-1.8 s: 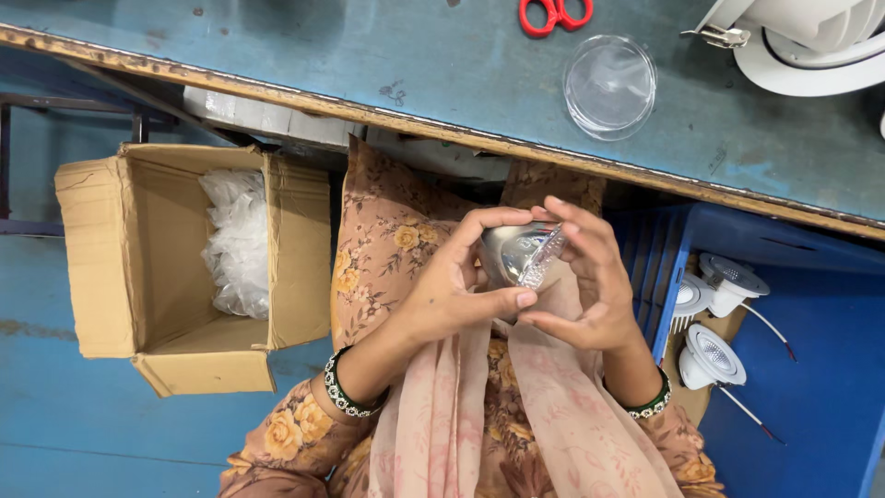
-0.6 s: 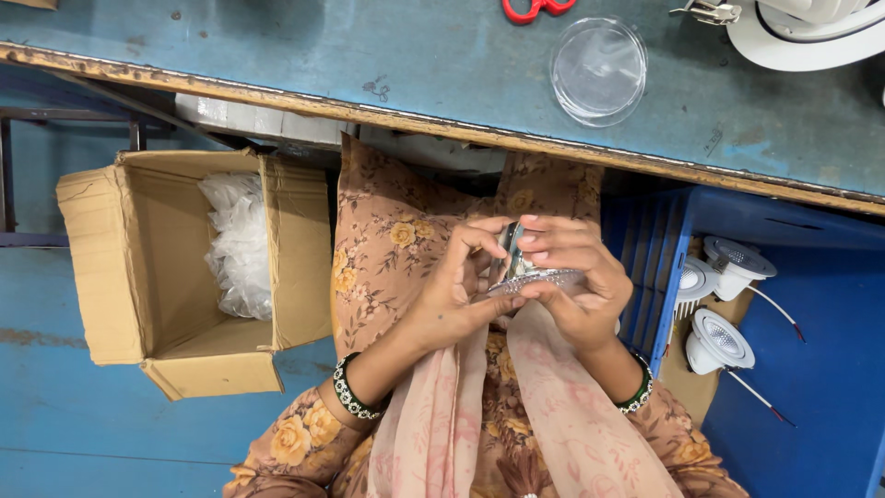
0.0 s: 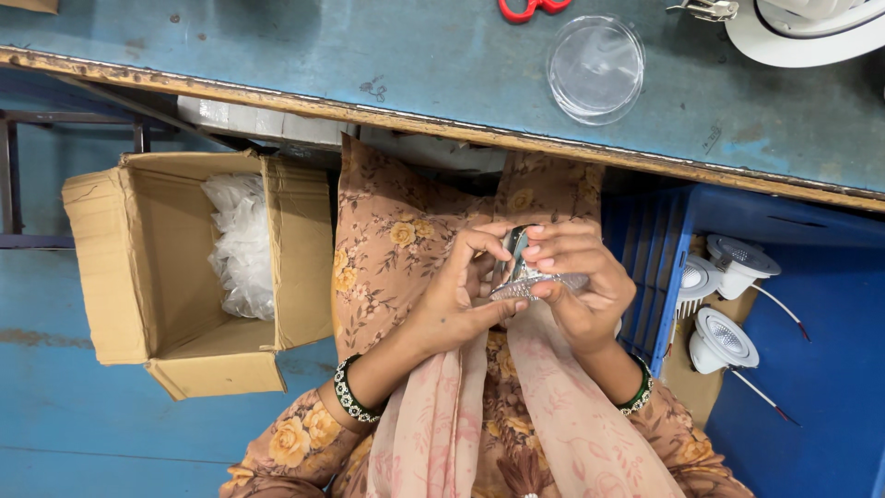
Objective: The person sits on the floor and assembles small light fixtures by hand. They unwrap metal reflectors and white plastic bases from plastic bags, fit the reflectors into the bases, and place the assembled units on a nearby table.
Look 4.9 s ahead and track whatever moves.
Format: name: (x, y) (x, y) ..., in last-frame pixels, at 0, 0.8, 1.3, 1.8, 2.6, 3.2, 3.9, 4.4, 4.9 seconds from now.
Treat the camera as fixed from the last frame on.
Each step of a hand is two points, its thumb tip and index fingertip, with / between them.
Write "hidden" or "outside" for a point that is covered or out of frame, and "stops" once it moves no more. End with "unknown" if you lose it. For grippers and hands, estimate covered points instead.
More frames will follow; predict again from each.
shiny metal reflector cone: (530, 266) (486, 242) (493, 245) (500, 248) (502, 249) (525, 239) (520, 239) (528, 228) (527, 247)
left hand: (521, 308)/(503, 254) (501, 296)/(492, 203) (504, 293)/(500, 205) (508, 299)/(506, 213) (503, 291)/(523, 223) (518, 272)/(502, 202) (507, 271)/(505, 201) (517, 252)/(508, 194) (527, 274)/(514, 214)
right hand: (531, 285)/(544, 264) (494, 240)/(496, 213) (539, 235)/(520, 208) (544, 250)/(530, 213) (492, 292)/(523, 219) (540, 259)/(539, 204) (517, 270)/(531, 256) (574, 216)/(563, 211) (535, 260)/(541, 236)

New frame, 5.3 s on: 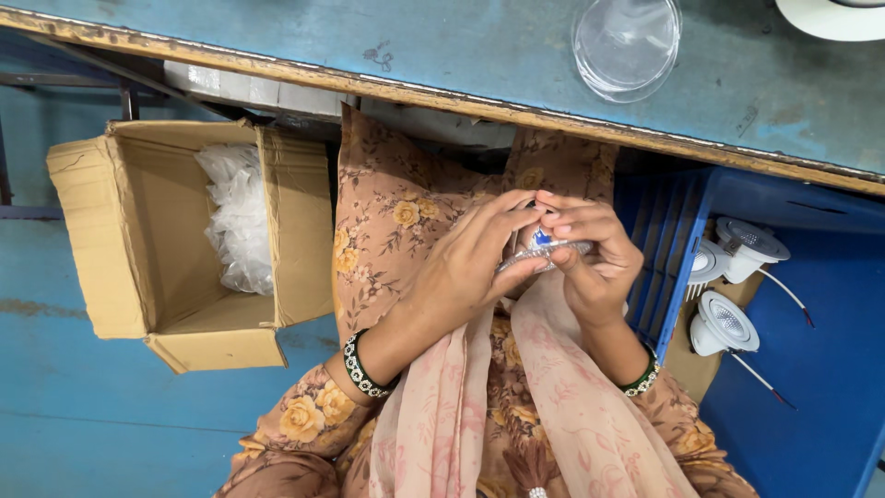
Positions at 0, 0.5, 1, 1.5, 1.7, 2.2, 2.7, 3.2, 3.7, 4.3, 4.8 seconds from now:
shiny metal reflector cone: (539, 239) (549, 217) (537, 237) (536, 253) (532, 257) (565, 229) outside outside outside outside outside
left hand: (543, 267)/(529, 207) (546, 260)/(520, 178) (543, 277)/(531, 210) (535, 260)/(528, 216) (529, 252)/(528, 211) (537, 249)/(540, 183) outside outside (215, 183)/(225, 188) (492, 223)/(496, 218) (491, 236)/(492, 230)
right hand: (551, 252)/(558, 233) (591, 201)/(553, 184) (556, 268)/(562, 241) (559, 252)/(559, 233) (549, 252)/(551, 235) (615, 229)/(595, 185) (724, 152)/(749, 135) (715, 137)/(717, 122) (707, 129)/(710, 114) (713, 145)/(711, 128) (702, 153)/(706, 142)

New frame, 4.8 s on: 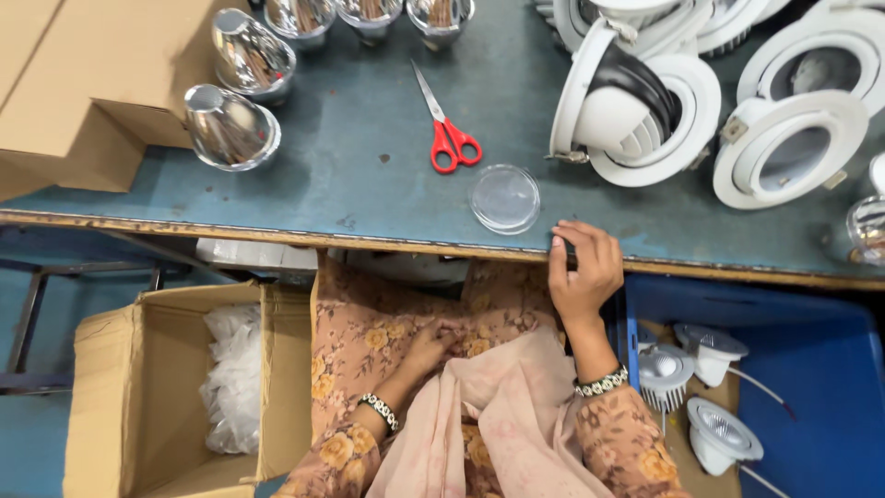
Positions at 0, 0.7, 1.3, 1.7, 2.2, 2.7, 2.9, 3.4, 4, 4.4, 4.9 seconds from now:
red-handled scissors: (445, 130) (435, 131) outside hidden hidden hidden hidden hidden hidden hidden hidden
left hand: (457, 334)/(459, 329) (466, 335)/(467, 331) (466, 328)/(469, 325) (466, 323)/(467, 318) (456, 326)/(459, 323) (448, 331)/(449, 325) (434, 336)/(432, 325) (391, 368)/(393, 364) (397, 344)/(396, 343) stops
right hand: (560, 237)/(559, 229) (424, 177)/(424, 142) (416, 96)/(429, 44) (422, 234)/(422, 224) (454, 328)/(453, 309) (453, 340)/(444, 317) (436, 346)/(424, 322) (374, 391)/(351, 381) (415, 279)/(412, 260) (450, 225)/(462, 205) (364, 301)/(356, 289)

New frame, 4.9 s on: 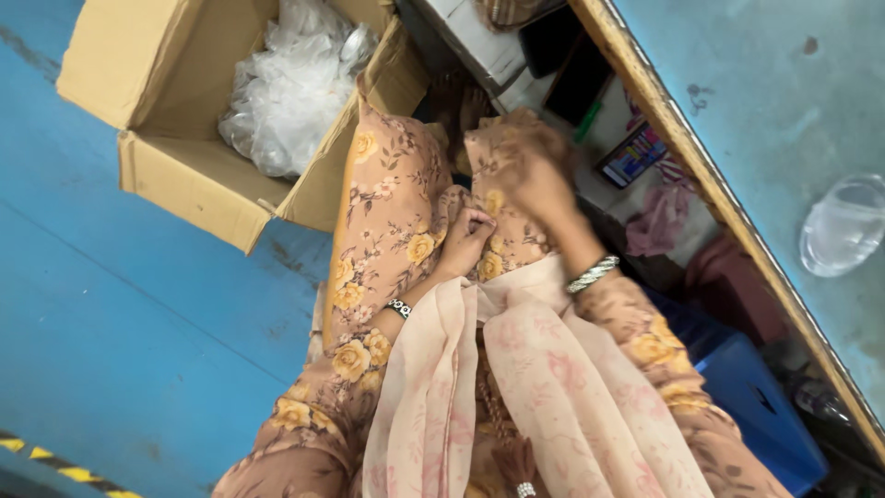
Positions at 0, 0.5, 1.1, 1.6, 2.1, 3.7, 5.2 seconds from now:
plastic-wrapped metal reflector: (357, 51) (357, 51) (357, 51) (357, 51) (357, 51) (357, 51) (374, 79)
left hand: (491, 225)/(488, 221) (477, 228)/(468, 205) (484, 231)/(483, 221) (485, 238)/(487, 234) (502, 250)/(504, 246) (492, 322)/(495, 317) (390, 101)/(390, 98)
right hand: (505, 169)/(505, 147) (437, 210)/(436, 194) (430, 210)/(427, 189) (612, 142)/(623, 137) (646, 157)/(642, 159) outside (426, 206)/(433, 200)

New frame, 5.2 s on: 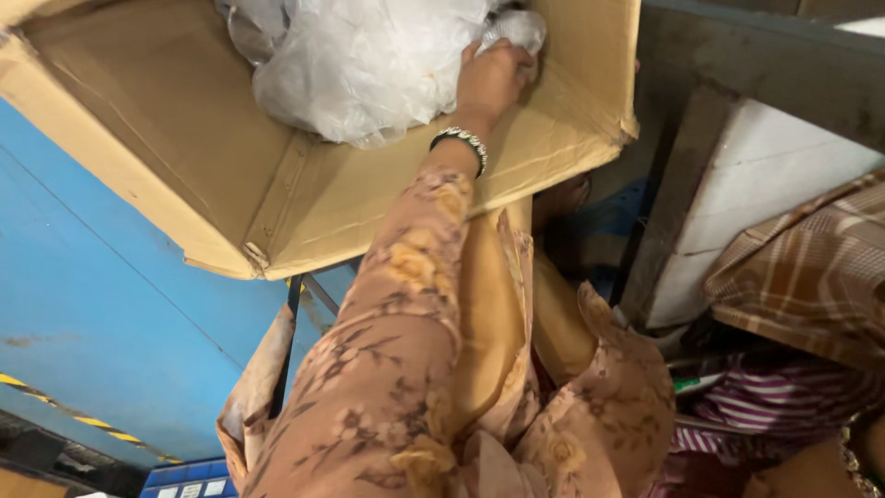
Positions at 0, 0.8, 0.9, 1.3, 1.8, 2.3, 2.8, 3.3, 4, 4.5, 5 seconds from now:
shiny metal reflector cone: hidden hidden hidden hidden hidden (441, 196) (337, 150) (395, 46) outside outside outside
plastic-wrapped metal reflector: hidden hidden hidden hidden hidden hidden hidden hidden hidden outside (841, 378)
plastic-wrapped metal reflector: (514, 33) (414, 189) (414, 192) (415, 205) (417, 221) (418, 237) (352, 226) (404, 175) outside outside outside
left hand: (524, 68)/(523, 64) (430, 155)/(429, 150) (445, 139)/(443, 141) (415, 110)/(415, 63) (450, 187)/(436, 177) (432, 211)/(413, 205) (354, 184)/(347, 173) (409, 111)/(400, 76) outside outside (784, 427)/(788, 386)
right hand: (507, 203)/(514, 198) (518, 206)/(525, 199) (516, 213)/(523, 206) (496, 252)/(502, 244) (521, 232)/(527, 223) (596, 209)/(607, 197) outside (578, 55)/(587, 40) outside outside outside

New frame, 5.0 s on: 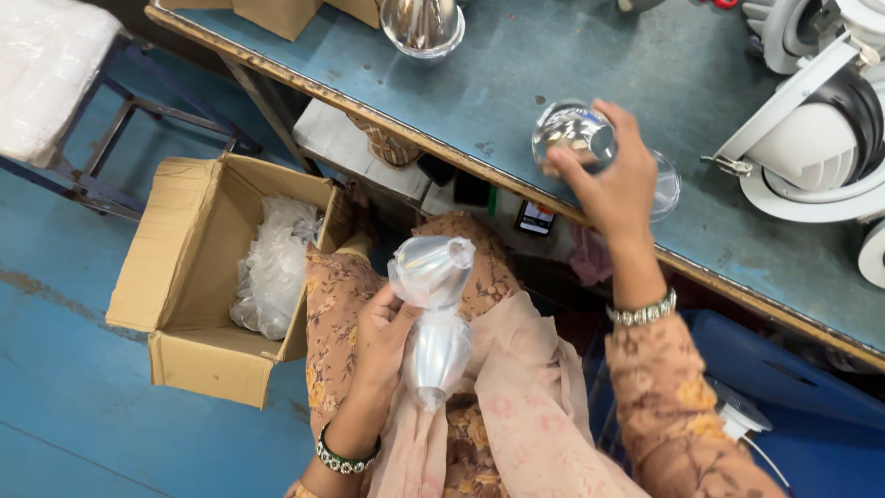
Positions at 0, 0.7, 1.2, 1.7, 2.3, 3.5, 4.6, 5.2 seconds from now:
plastic-wrapped metal reflector: (430, 270) (456, 271) (436, 277) (437, 281) (453, 277) (432, 298) (459, 277) (444, 283)
plastic-wrapped metal reflector: (436, 357) (456, 355) (445, 352) (439, 350) (449, 345) (439, 363) (445, 354) (453, 355)
left hand: (421, 297)/(425, 284) (444, 299)/(446, 287) (431, 305)/(433, 291) (431, 299)/(434, 286) (450, 295)/(453, 285) (425, 304)/(433, 300) (443, 297)/(445, 305) (475, 302)/(461, 305)
right hand: (553, 155)/(601, 107) (686, 479)/outside (549, 494)/outside (527, 257)/(538, 233) (525, 224)/(532, 214) (452, 287)/(436, 274) (482, 250)/(452, 260) (463, 259)/(442, 263)

